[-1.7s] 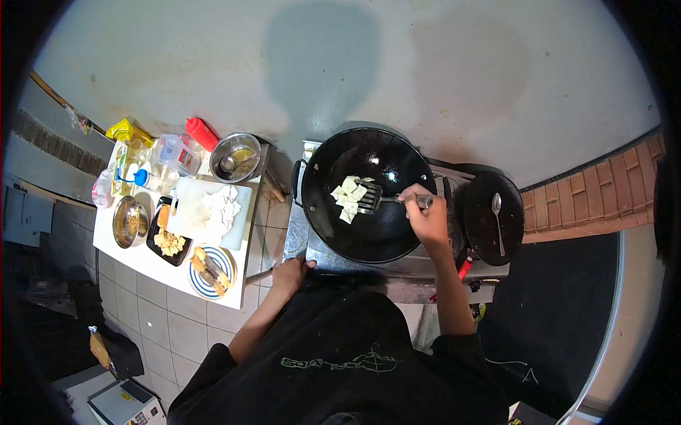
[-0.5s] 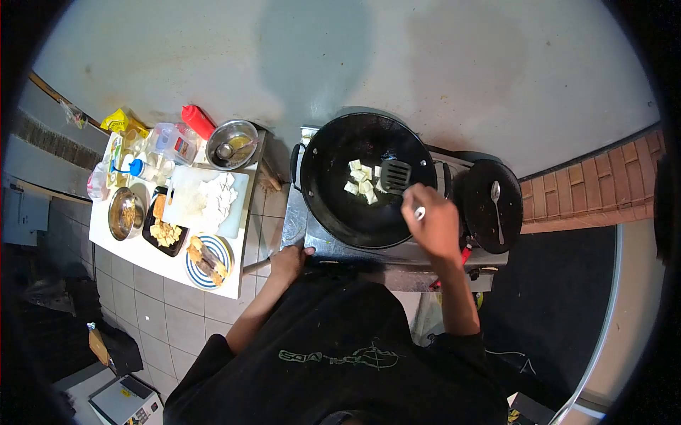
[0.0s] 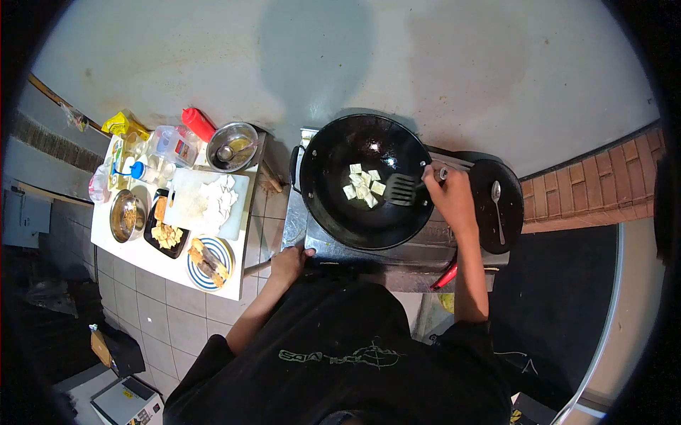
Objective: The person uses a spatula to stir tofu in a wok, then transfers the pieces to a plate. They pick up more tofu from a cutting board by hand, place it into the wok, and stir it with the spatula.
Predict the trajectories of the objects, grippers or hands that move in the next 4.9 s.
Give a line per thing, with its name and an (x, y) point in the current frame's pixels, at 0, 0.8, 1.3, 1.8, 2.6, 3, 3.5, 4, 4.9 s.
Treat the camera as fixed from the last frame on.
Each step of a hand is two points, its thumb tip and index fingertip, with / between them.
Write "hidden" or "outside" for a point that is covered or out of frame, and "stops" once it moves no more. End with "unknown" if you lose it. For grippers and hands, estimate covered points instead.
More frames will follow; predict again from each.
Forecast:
slotted metal spatula: (414, 185) (370, 204) (354, 233) (400, 187) (385, 185) (387, 186) (382, 191) (385, 196) (398, 197)
right hand: (429, 167)/(431, 174) (376, 235)/(376, 228) (361, 276)/(353, 262) (404, 200)/(409, 197) (398, 196)/(400, 197) (396, 198)/(399, 197) (401, 204)/(401, 203) (401, 211)/(402, 210) (411, 209)/(411, 206)

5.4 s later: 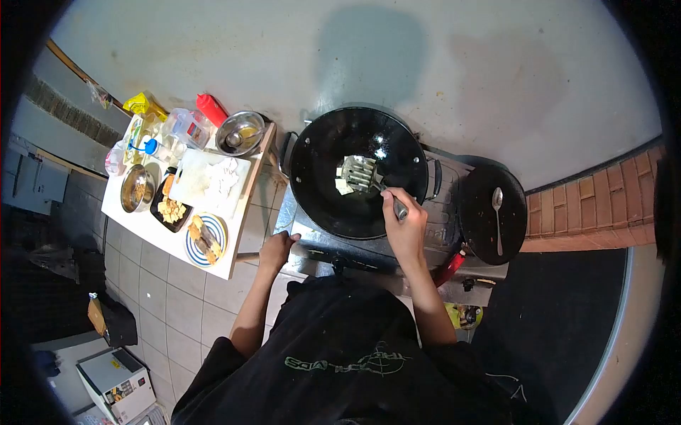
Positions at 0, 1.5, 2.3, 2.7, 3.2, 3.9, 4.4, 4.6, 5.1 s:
slotted metal spatula: (376, 184) (358, 186) (366, 181) (368, 173) (381, 170) (363, 174) (375, 178) stops
right hand: (387, 192)/(389, 190) (369, 201)/(373, 199) (375, 199)/(375, 196) (374, 197)/(375, 191) (388, 190)/(389, 187) (373, 199)/(374, 193) (381, 201)/(382, 198) stops

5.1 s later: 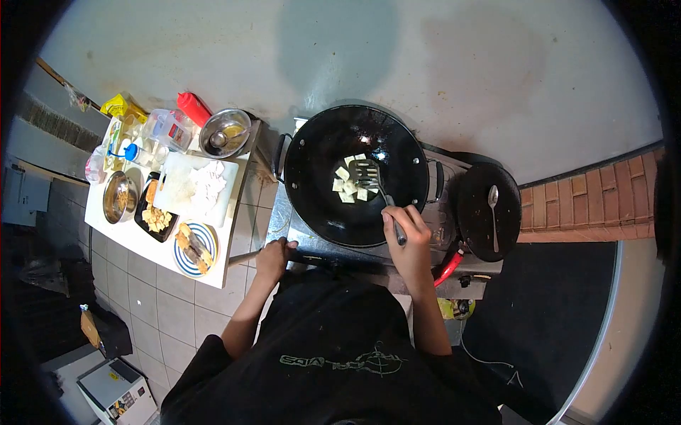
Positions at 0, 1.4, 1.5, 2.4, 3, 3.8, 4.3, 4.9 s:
slotted metal spatula: (380, 188) (379, 177) (383, 174) (376, 188) (385, 184) (378, 177) (362, 175) (393, 175)
right hand: (387, 215)/(389, 209) (386, 208)/(388, 201) (390, 204)/(392, 198) (382, 224)/(383, 217) (394, 217)/(394, 211) (388, 207)/(388, 201) (369, 205)/(369, 199) (432, 188)/(423, 190)

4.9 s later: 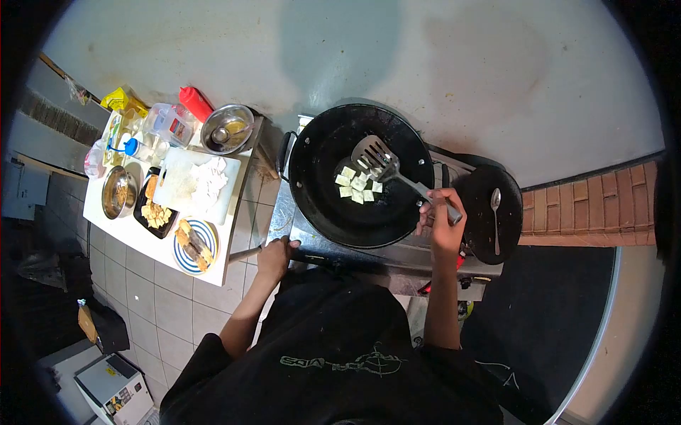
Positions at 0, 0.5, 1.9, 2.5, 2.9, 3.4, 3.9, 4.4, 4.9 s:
slotted metal spatula: (400, 176) (397, 159) (407, 160) (420, 176) (413, 178) (388, 168) (386, 171) stops
right hand: (439, 191)/(430, 193) (410, 181)/(409, 178) (422, 191)/(422, 186) (439, 208)/(433, 207) (436, 203)/(429, 204) (396, 182)/(400, 180) (389, 183)/(392, 178) (392, 181)/(396, 179) (387, 188)/(394, 183)

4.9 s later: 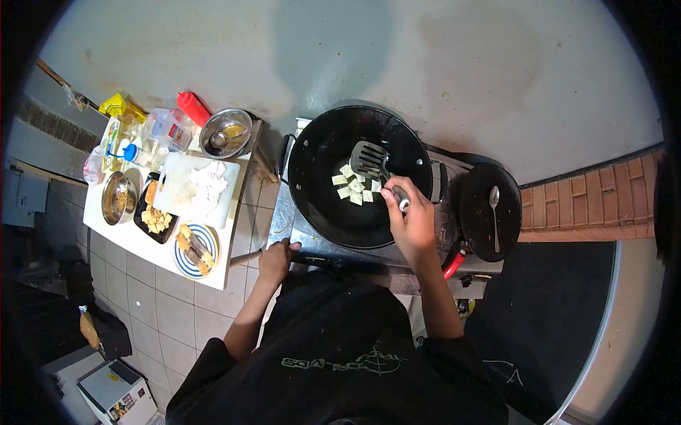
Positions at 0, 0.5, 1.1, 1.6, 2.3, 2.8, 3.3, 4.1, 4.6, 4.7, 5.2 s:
slotted metal spatula: (381, 171) (380, 176) (372, 190) (368, 185) (375, 176) (389, 169) (401, 163) (392, 165) (380, 168) (382, 165) (373, 171)
right hand: (385, 189)/(392, 183) (382, 195)/(387, 189) (399, 177)/(402, 183) (404, 158)/(401, 169) (411, 149)/(407, 159) (422, 152)/(420, 160) (411, 169)/(415, 168) (397, 174)/(403, 171) (386, 184)/(391, 176) (387, 183)/(393, 177) (385, 194)/(388, 187)

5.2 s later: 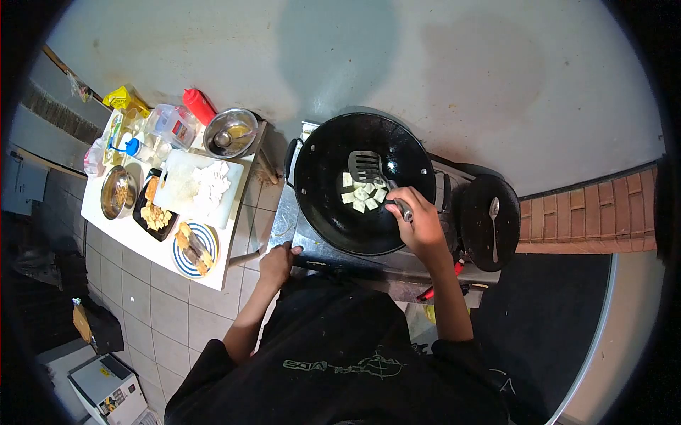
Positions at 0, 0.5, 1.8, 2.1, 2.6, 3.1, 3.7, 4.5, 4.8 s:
slotted metal spatula: (380, 180) (394, 175) (402, 175) (408, 186) (409, 185) (402, 184) (383, 179) (377, 188) (386, 188)
right hand: (391, 202)/(394, 196) (399, 201)/(403, 193) (409, 199)/(412, 191) (430, 199)/(428, 201) (420, 211)/(421, 211) (410, 215)/(411, 215) (387, 203)/(390, 203) (392, 209)/(395, 211) (391, 208)/(396, 208)

